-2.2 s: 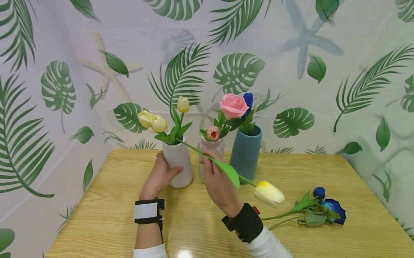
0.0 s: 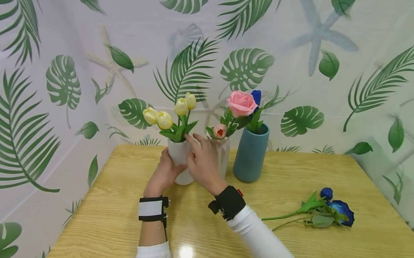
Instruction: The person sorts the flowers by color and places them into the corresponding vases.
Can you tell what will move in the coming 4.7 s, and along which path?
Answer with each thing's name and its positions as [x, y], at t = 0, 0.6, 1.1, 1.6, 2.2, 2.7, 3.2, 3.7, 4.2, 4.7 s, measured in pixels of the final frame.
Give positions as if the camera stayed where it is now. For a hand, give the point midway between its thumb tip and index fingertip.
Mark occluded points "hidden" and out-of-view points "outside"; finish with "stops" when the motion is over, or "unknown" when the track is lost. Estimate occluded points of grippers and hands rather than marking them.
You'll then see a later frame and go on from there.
blue rose: [324, 218] [324, 218] [324, 218] [324, 218] [324, 218] [324, 218] [327, 217] [312, 198] stops
right hand: [196, 141] [213, 171] [244, 183] [272, 208] [273, 214] [275, 217] [279, 216] [273, 173] [288, 180] [285, 179]

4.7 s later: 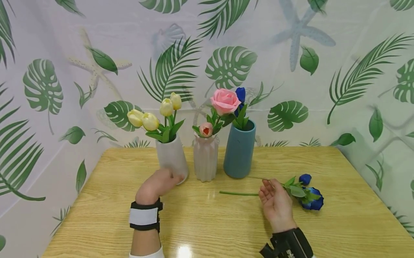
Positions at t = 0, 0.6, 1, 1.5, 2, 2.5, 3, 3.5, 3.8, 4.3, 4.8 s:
blue rose: [297, 191] [310, 187] [317, 194] [285, 157] [252, 115] [251, 121] stops
blue tulip: [285, 188] [285, 188] [285, 188] [285, 188] [285, 188] [285, 188] [285, 188] [280, 185] [280, 188] [281, 190] [279, 177]
left hand: [189, 177] [239, 151] [240, 145] [240, 145] [239, 145] [238, 147] [235, 160] [239, 166] [238, 166] [234, 164] [234, 165]
right hand: [272, 173] [277, 165] [270, 163] [263, 129] [259, 132] [256, 156] [251, 173] [251, 190] [252, 192] [254, 186] [264, 174]

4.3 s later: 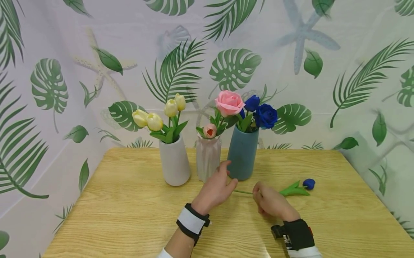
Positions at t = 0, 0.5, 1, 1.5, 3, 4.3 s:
blue tulip: [287, 191] [285, 178] [294, 180] [294, 181] [304, 199] [264, 119]
left hand: [237, 165] [237, 166] [237, 167] [240, 165] [240, 153] [239, 153]
right hand: [256, 188] [266, 176] [271, 176] [273, 176] [277, 161] [265, 133]

